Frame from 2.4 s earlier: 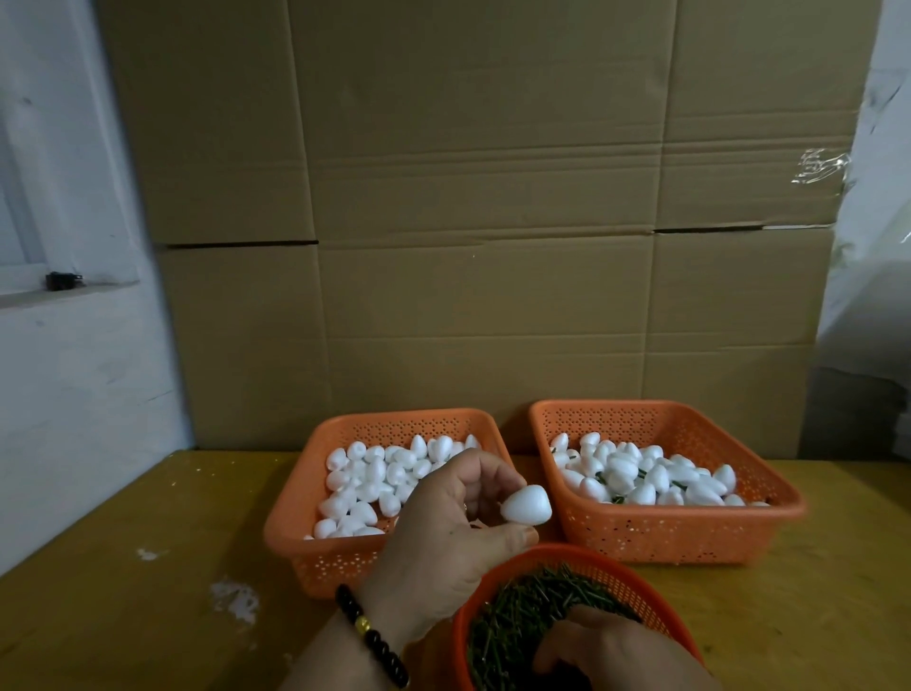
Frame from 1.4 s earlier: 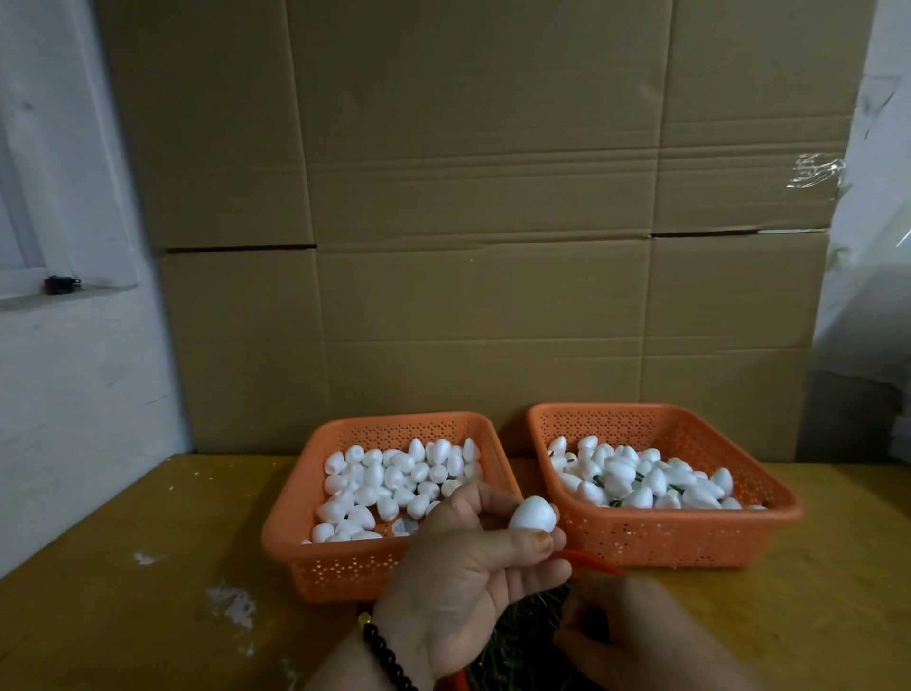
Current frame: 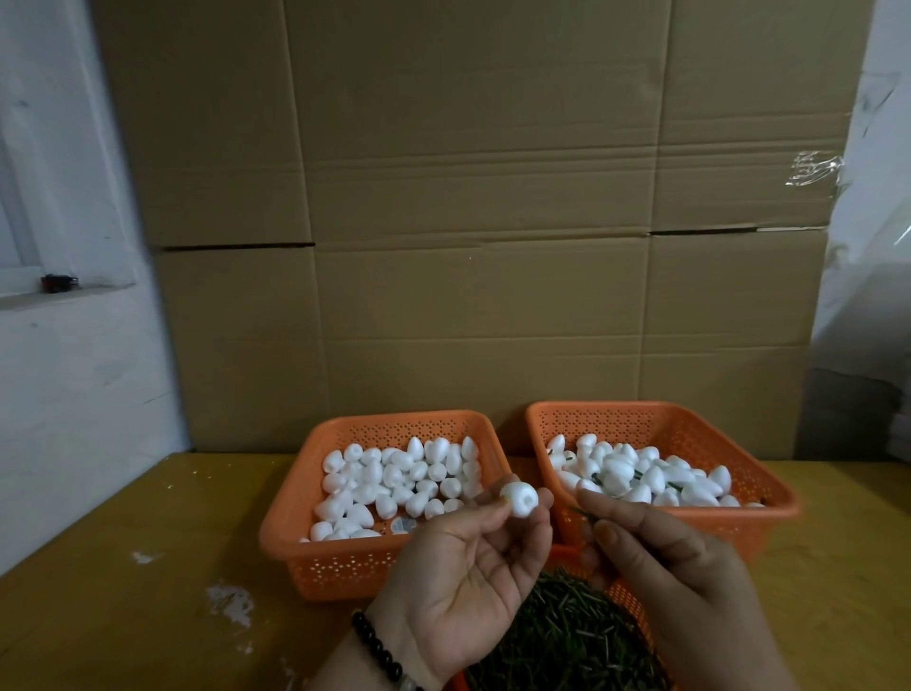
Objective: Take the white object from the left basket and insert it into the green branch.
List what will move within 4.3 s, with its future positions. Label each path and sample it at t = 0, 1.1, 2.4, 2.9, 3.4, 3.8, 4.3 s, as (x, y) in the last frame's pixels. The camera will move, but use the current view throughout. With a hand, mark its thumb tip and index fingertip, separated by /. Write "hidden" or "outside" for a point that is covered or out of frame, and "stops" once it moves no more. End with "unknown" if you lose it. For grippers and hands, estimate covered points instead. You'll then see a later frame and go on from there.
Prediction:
white foam bud: (520, 499) (550, 520) (557, 524) (558, 525) (550, 521) stops
short green stem: (585, 517) (577, 535) (581, 539) (582, 538) (578, 530) (569, 505) (548, 490)
left hand: (524, 513)/(537, 485) (569, 555)/(567, 501) (575, 548)/(572, 503) (578, 551)/(574, 506) (565, 548)/(564, 508) (573, 544)/(594, 534) (561, 542)/(599, 537)
right hand: (595, 547)/(568, 511) (581, 562)/(584, 552) (584, 559)/(589, 555) (572, 548)/(590, 552) (568, 573)/(578, 525) (569, 564)/(585, 505) (555, 567)/(564, 526)

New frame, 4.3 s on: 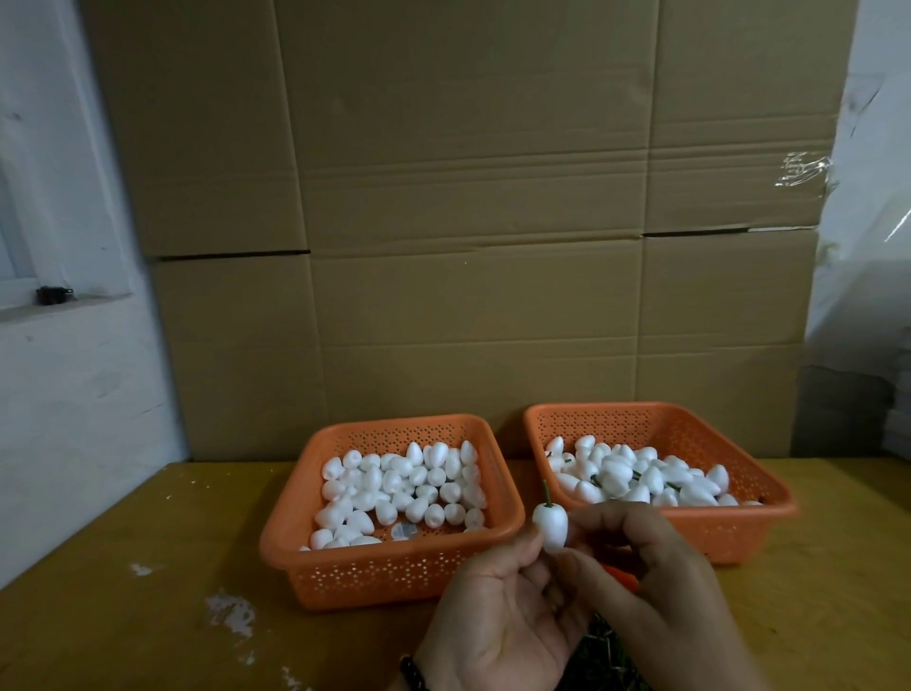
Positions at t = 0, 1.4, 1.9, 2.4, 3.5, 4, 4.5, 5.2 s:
left hand: (560, 545)/(598, 539) (449, 473)/(457, 463) unknown
right hand: (556, 570)/(563, 529) (608, 532)/(598, 527) unknown

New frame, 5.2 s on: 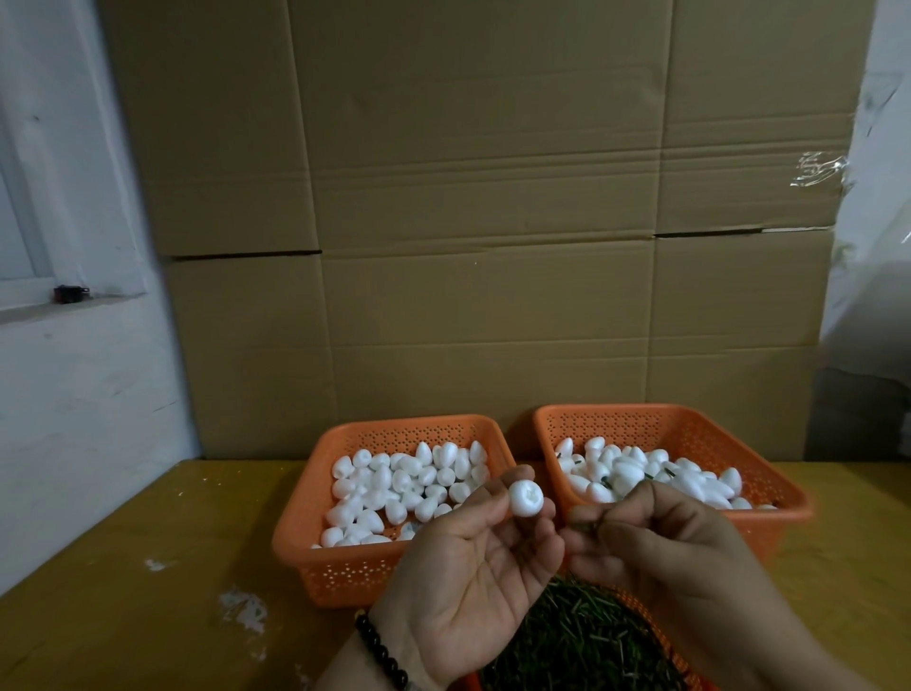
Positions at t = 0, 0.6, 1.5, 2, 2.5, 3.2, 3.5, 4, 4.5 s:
white foam bud: (525, 499) (535, 509) (549, 515) (552, 517) (551, 519) stops
short green stem: (585, 523) (578, 504) (571, 520) (575, 520) (574, 522) stops
left hand: (525, 499)/(550, 479) (538, 533)/(556, 492) (556, 549)/(571, 504) (563, 554)/(581, 511) (562, 555)/(574, 505) (554, 555)/(567, 509) (554, 558)/(568, 511) (559, 555)/(574, 513) (554, 553)/(565, 507)
right hand: (591, 554)/(605, 543) (603, 517)/(591, 502) (584, 536)/(581, 530) (584, 533)/(582, 528) (573, 525)/(581, 526) (571, 550)/(575, 504) (574, 540)/(571, 531) (583, 533)/(573, 522) (575, 536)/(571, 525)

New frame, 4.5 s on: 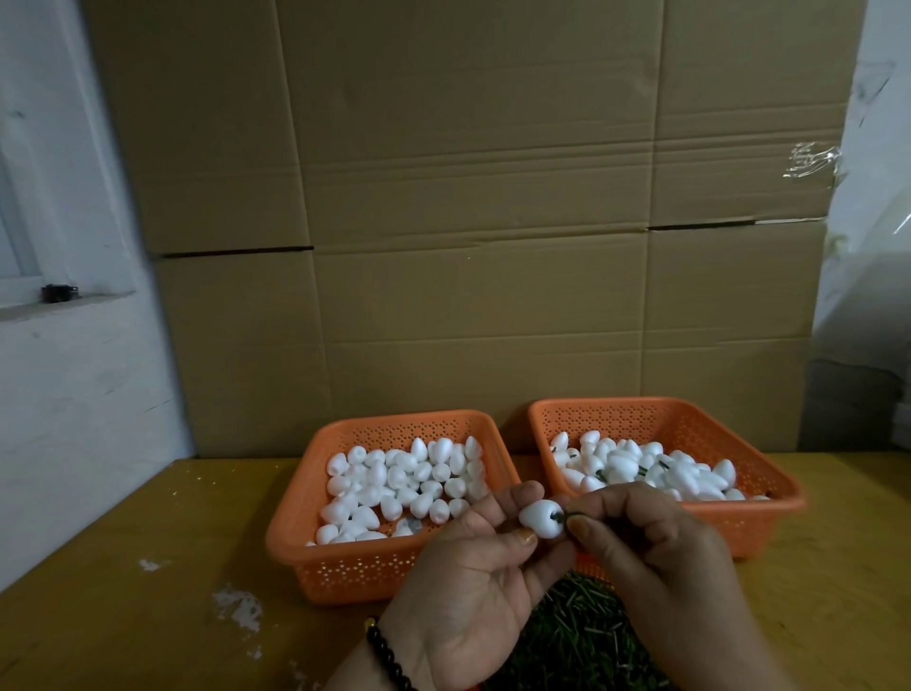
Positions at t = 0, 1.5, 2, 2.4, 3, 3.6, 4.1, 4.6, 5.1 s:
white foam bud: (541, 519) (547, 515) (544, 528) (589, 495) hidden hidden hidden hidden hidden
left hand: (547, 547)/(558, 501) (554, 526)/(547, 503) (558, 565)/(544, 486) (572, 549)/(534, 483) (529, 536)/(526, 497) (385, 503)/(380, 494) (407, 536)/(419, 528) (422, 524)/(428, 520) (437, 475)/(457, 448)
right hand: (568, 530)/(564, 519) (554, 559)/(566, 472) (548, 569)/(538, 514) (577, 515)/(584, 495) (643, 461)/(634, 442) (551, 665)/(514, 616) (540, 661)/(508, 612) (534, 658)/(516, 617) (531, 638)/(521, 606)

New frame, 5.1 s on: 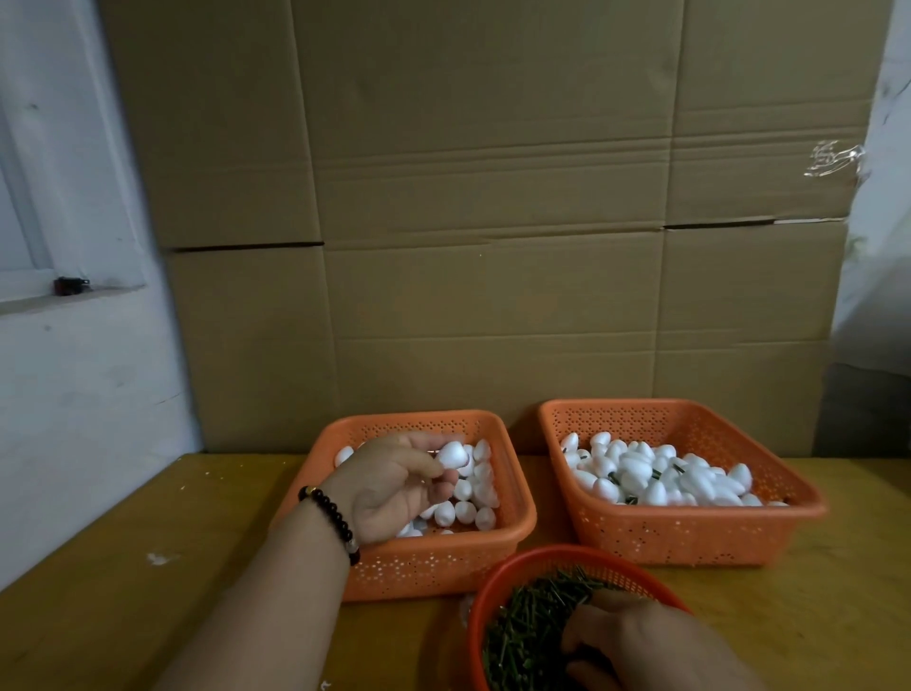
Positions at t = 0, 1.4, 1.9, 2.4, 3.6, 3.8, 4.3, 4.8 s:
white foam bud: (451, 456) (534, 479) (524, 485) (540, 484) (580, 509) (583, 513) (585, 517) (589, 522)
left hand: (449, 474)/(468, 448) (541, 508)/(557, 453) (567, 516)/(557, 463) (552, 503)/(553, 460) (590, 513)/(608, 514) (595, 517)/(608, 515) (592, 524)/(605, 510) (597, 526)/(604, 509)

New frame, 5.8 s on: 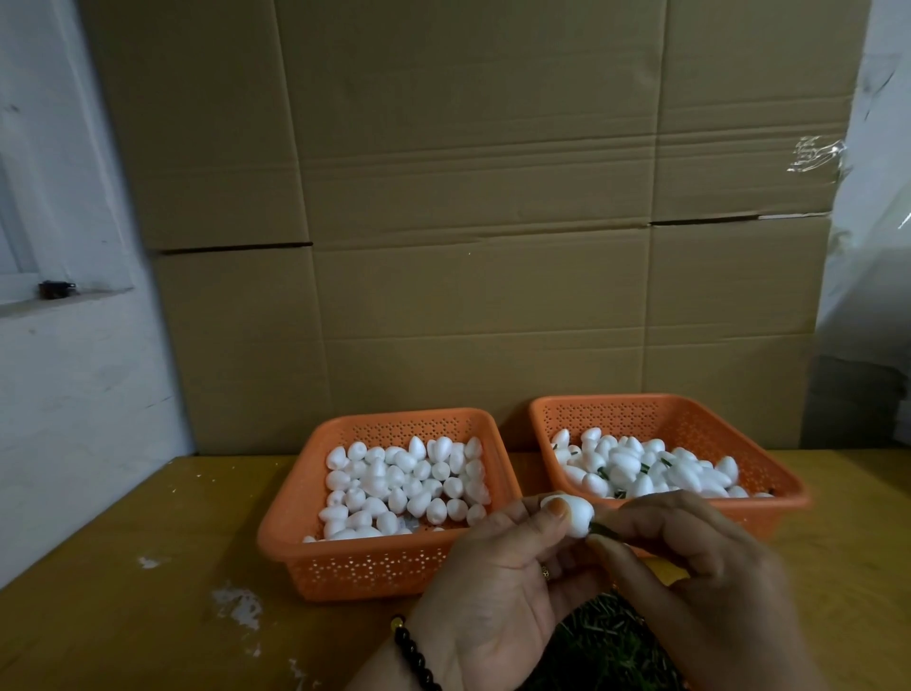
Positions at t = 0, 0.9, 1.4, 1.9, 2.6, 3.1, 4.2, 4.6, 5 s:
white foam bud: (571, 514) (548, 498) (536, 490) (549, 503) (594, 530) hidden (650, 467) stops
short green stem: (602, 530) (565, 504) (537, 456) (532, 479) (565, 508) hidden hidden hidden hidden
left hand: (580, 520)/(592, 505) (541, 501)/(570, 490) (540, 503)/(569, 494) (558, 522)/(574, 500) (603, 579)/(600, 524) (581, 561)/(571, 524) (450, 453)/(448, 445) (381, 538)/(381, 525) (391, 525)/(407, 512)
right hand: (597, 539)/(596, 523) (579, 555)/(602, 493) (589, 564)/(597, 487) (579, 568)/(583, 508) (579, 551)/(587, 525) (639, 444)/(646, 436) (539, 649)/(522, 605) stops

